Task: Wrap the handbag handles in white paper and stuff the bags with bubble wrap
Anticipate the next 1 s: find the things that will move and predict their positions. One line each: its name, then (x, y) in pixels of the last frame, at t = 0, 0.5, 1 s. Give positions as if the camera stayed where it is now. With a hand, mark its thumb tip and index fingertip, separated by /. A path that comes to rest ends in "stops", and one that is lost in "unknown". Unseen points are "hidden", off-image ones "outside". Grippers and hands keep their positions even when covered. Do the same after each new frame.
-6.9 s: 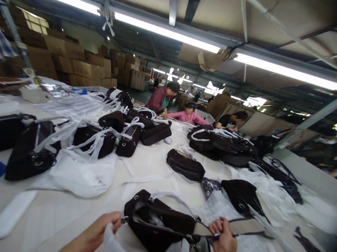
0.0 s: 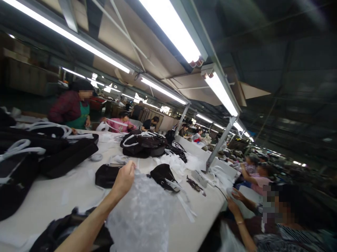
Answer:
bubble wrap sheet: (141, 213) (162, 220) (193, 198)
left hand: (133, 167)/(135, 171) (155, 171)/(158, 173) (130, 199)/(147, 213)

